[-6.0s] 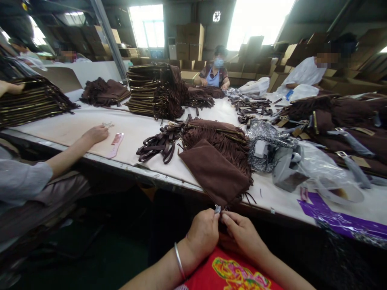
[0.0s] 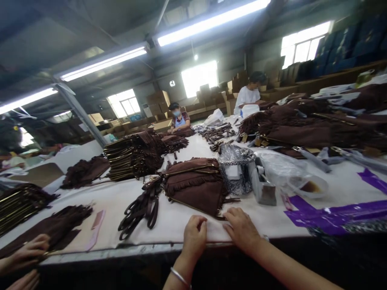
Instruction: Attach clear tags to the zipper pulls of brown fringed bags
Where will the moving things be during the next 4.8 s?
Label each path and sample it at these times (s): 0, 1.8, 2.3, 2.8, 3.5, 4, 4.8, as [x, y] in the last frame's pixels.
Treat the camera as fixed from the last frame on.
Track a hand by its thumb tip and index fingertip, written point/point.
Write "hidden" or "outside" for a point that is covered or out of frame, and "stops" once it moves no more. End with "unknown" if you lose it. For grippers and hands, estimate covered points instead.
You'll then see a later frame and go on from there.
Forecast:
brown fringed bag with wrist strap: [196, 193] [191, 183] [188, 201] [192, 193] [185, 180] [182, 181] [183, 182]
left hand: [203, 223]/[208, 221] [179, 189]/[175, 186] [185, 215]/[187, 211] [182, 209]/[176, 200] [177, 183]/[172, 181] [188, 212]/[188, 207] [233, 239]/[239, 252]

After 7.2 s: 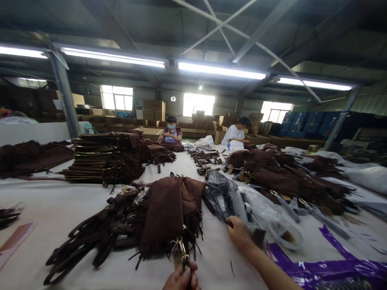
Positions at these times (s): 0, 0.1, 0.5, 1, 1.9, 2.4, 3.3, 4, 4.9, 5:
clear plastic sleeve: hidden hidden [221, 200] [222, 206] outside outside outside outside outside outside
right hand: [229, 226]/[225, 226] [234, 239]/[229, 242] [227, 208]/[222, 208] [225, 215]/[224, 220] outside outside [207, 275]/[209, 283] [206, 278]/outside outside outside

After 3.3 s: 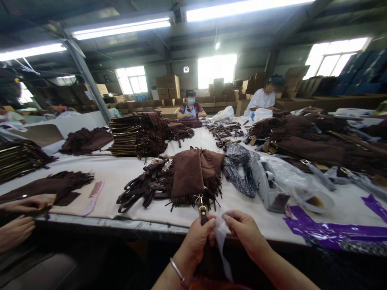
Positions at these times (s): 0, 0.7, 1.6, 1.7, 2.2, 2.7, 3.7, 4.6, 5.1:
brown fringed bag with wrist strap: [187, 176] [187, 175] [186, 175] [186, 175] [186, 175] [187, 175] [184, 176] [178, 176] [179, 176]
clear plastic sleeve: [223, 242] [229, 246] [225, 256] [226, 256] [224, 257] [218, 252] [226, 258] [197, 248] [207, 252]
left hand: [217, 220]/[217, 220] [220, 239]/[223, 243] [208, 212]/[210, 214] [209, 213]/[210, 214] [210, 217]/[212, 218] [212, 221]/[214, 221] [201, 194]/[199, 197] [194, 195]/[194, 198] [198, 223]/[202, 220]
right hand: [223, 216]/[224, 222] [222, 219]/[229, 228] [220, 235]/[228, 244] [220, 235]/[227, 244] [219, 237]/[224, 246] [216, 238]/[215, 239] [217, 236]/[221, 246] [196, 229]/[196, 225] [199, 224]/[204, 231]

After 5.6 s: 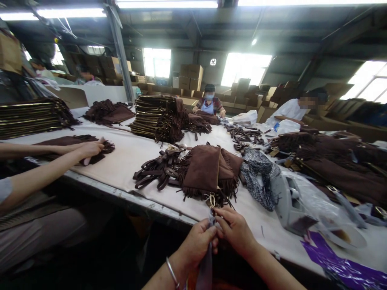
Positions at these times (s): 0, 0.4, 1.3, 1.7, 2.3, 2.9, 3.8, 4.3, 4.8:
clear plastic sleeve: [207, 256] [203, 258] [214, 224] [217, 225] [208, 258] [204, 259] [207, 255] [208, 256] [218, 245]
left hand: [220, 227]/[221, 232] [221, 227]/[220, 225] [220, 227]/[227, 224] [222, 228]/[228, 226] [222, 223]/[222, 226] [216, 217]/[220, 223] [218, 217]/[222, 223] [219, 218]/[223, 224] [228, 228]/[229, 226]
right hand: [218, 216]/[212, 212] [220, 218]/[221, 224] [217, 220]/[217, 227] [223, 215]/[222, 221] [222, 213]/[215, 210] [221, 216]/[222, 222] [223, 210]/[219, 212] [220, 209]/[221, 216] [224, 210]/[227, 223]

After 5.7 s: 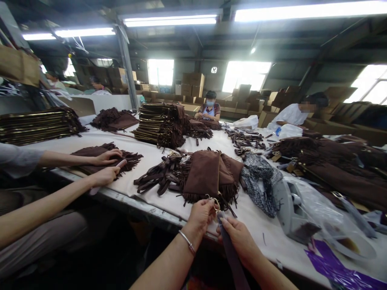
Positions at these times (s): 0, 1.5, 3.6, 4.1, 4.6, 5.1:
clear plastic sleeve: [232, 254] [214, 246] [211, 210] [212, 209] [209, 214] [209, 215]
small piece of clear tape: hidden hidden hidden [323, 222] [309, 242] [211, 215]
left hand: [215, 199]/[214, 203] [222, 211]/[222, 218] [216, 212]/[214, 223] [218, 211]/[215, 223] [213, 215]/[212, 224] [205, 220]/[208, 219]
right hand: [220, 218]/[220, 229] [215, 203]/[218, 210] [322, 210]/[317, 216] [327, 219]/[322, 224] [305, 237]/[314, 252] [214, 216]/[219, 227]

